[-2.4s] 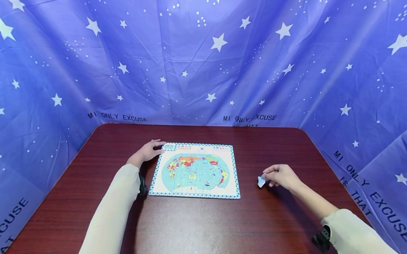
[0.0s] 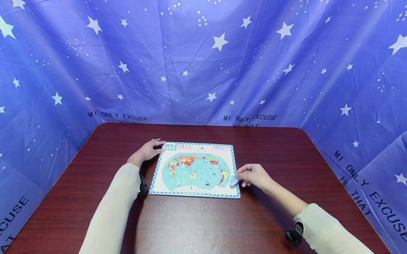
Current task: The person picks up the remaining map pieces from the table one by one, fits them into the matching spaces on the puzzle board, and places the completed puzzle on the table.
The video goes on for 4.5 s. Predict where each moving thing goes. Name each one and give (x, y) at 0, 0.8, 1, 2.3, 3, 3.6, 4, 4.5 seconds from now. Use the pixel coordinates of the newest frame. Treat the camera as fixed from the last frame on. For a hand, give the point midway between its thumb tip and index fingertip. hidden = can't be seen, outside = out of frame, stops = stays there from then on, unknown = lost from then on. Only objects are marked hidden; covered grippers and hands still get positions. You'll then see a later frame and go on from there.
light blue map puzzle piece: (233, 181) (224, 185) (223, 186) (217, 189) stops
right hand: (239, 176) (230, 180) (228, 181) (223, 187) (226, 190) (225, 190) (225, 188) (223, 191)

